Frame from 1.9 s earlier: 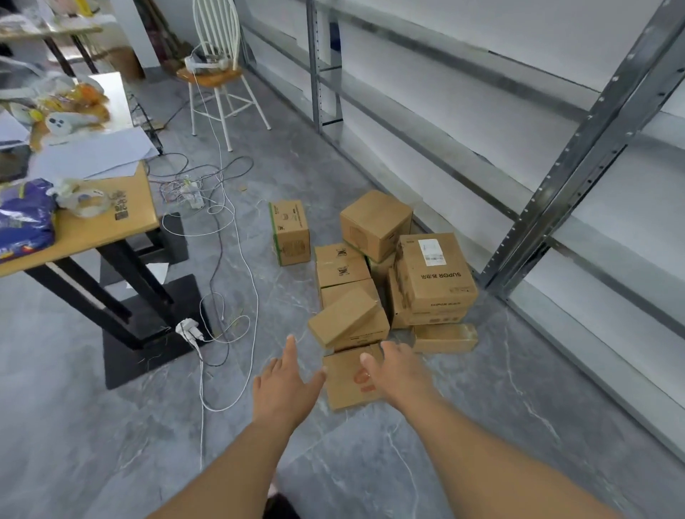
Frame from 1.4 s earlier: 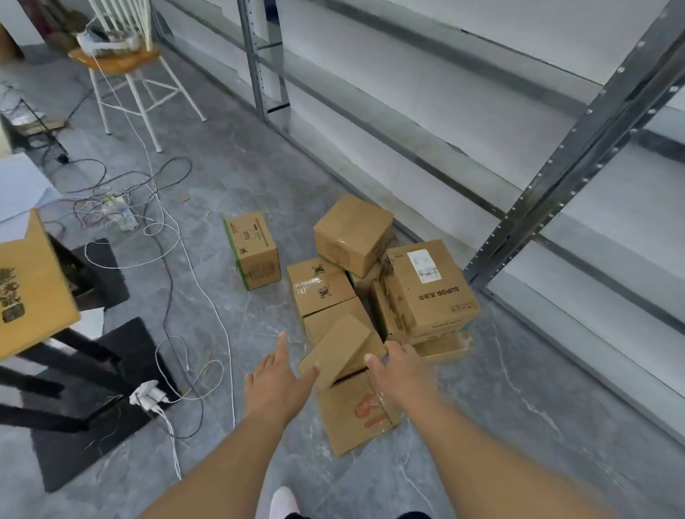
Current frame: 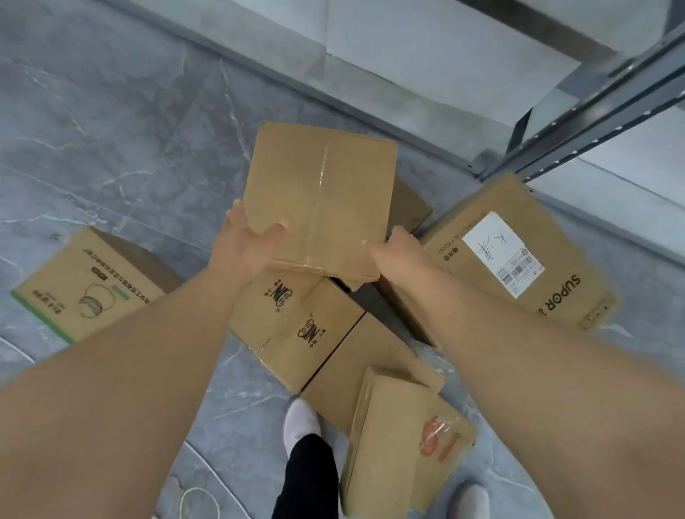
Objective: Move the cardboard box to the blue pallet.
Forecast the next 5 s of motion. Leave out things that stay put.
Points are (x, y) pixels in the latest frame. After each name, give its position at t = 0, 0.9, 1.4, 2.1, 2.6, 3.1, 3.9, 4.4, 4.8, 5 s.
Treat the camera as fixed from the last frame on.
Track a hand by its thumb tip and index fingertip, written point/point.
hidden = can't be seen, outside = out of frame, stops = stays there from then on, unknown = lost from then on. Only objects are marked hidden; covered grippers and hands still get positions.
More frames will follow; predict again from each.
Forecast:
green-edged cardboard box with black logos: (319, 201) (338, 320) (615, 352) outside outside outside outside outside outside outside
left hand: (281, 218)/(234, 200) (214, 202)/(197, 240) (429, 363)/(396, 366) outside outside outside outside outside outside outside
right hand: (365, 239)/(385, 235) (455, 217)/(438, 249) outside outside outside outside outside outside outside outside

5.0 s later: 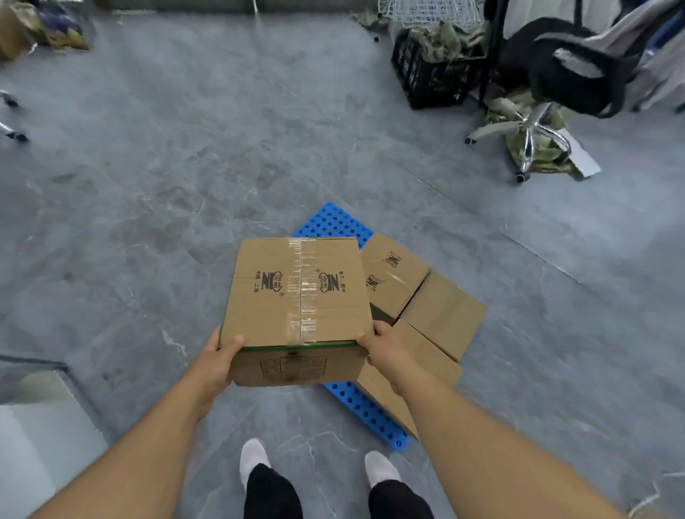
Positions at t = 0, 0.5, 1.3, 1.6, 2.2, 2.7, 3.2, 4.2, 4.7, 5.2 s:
green-edged cardboard box with black logos: (300, 307) (304, 311) (315, 323) (322, 325) (338, 327) (338, 328) (315, 338) (330, 330) (344, 327) (344, 325)
left hand: (241, 336)/(240, 321) (254, 320)/(255, 306) (277, 325)/(279, 314) (284, 328)/(287, 315) (297, 327)/(302, 314) (299, 326)/(301, 311) (287, 331)/(275, 338) (296, 321)/(292, 317) (305, 323)/(307, 312) (306, 319)/(308, 306)
right hand: (358, 331)/(357, 326) (340, 350)/(338, 346) (331, 361)/(330, 366) (337, 368)/(336, 369) (355, 352)/(372, 350) (364, 364)/(370, 354) (344, 353)/(353, 336) (359, 348)/(355, 347) (378, 360)/(395, 349) (374, 360)/(394, 349)

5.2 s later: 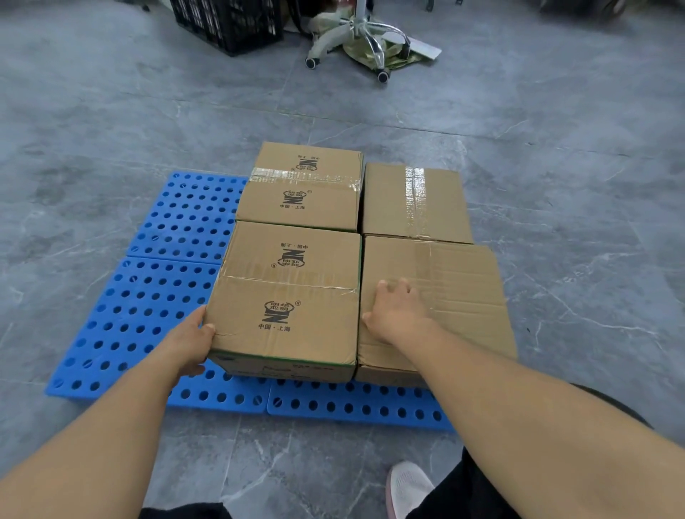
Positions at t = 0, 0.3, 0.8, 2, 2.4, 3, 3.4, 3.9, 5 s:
left hand: (210, 323)/(205, 304) (214, 325)/(201, 304) (225, 299)/(197, 281) (238, 300)/(222, 279) (265, 235)/(229, 207) (350, 117)/(261, 96) outside unknown
right hand: (368, 310)/(386, 277) (352, 301)/(361, 276) (471, 269)/(502, 256) (465, 284)/(484, 279) (423, 235)/(438, 216) (506, 113)/(527, 137) outside unknown

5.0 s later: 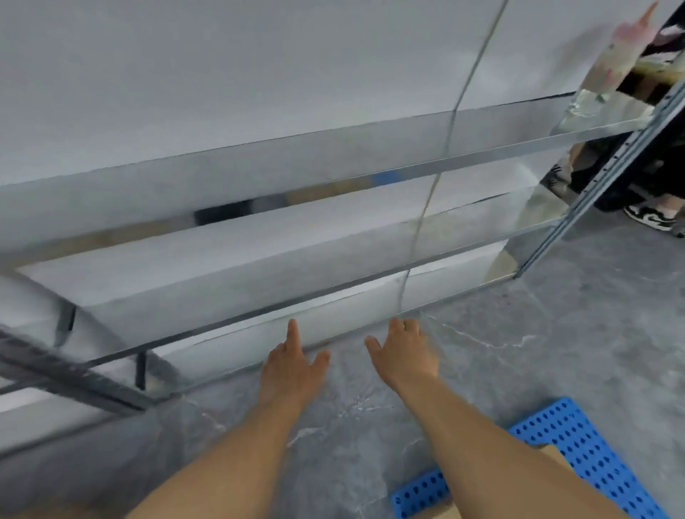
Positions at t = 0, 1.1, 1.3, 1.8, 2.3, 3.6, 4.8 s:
left hand: (324, 344)/(286, 314) outside outside outside outside outside outside
right hand: (371, 332)/(391, 322) outside outside outside outside outside outside

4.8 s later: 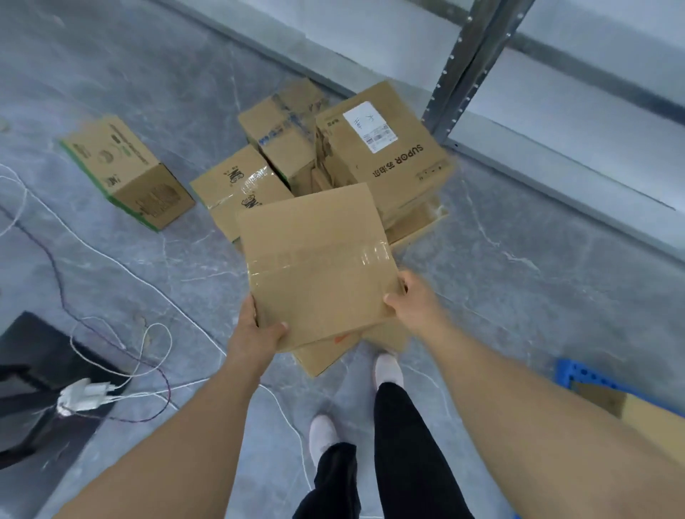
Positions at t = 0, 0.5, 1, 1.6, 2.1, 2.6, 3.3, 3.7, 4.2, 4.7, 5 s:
plain-topped square cardboard box: (319, 265) (526, 375) outside outside hidden hidden outside outside outside outside outside
left hand: (283, 322)/(256, 287) (476, 444)/(453, 376) outside outside unknown
right hand: (386, 295)/(385, 284) (636, 491)/(633, 451) outside outside unknown

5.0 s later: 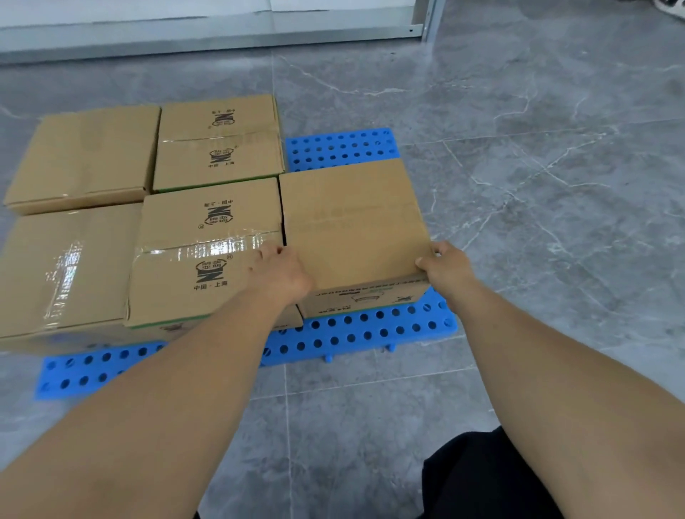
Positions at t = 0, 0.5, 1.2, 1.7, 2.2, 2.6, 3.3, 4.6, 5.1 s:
plain-topped square cardboard box: (354, 234) (356, 241) (356, 239) (336, 196) (336, 196) (336, 196) hidden hidden hidden
left hand: (301, 281)/(290, 267) (297, 275)/(284, 254) (295, 274)/(286, 248) (244, 258)/(214, 221) unknown
right hand: (419, 257)/(425, 246) (421, 260)/(424, 257) (427, 261)/(426, 255) (361, 217)/(382, 186) outside unknown

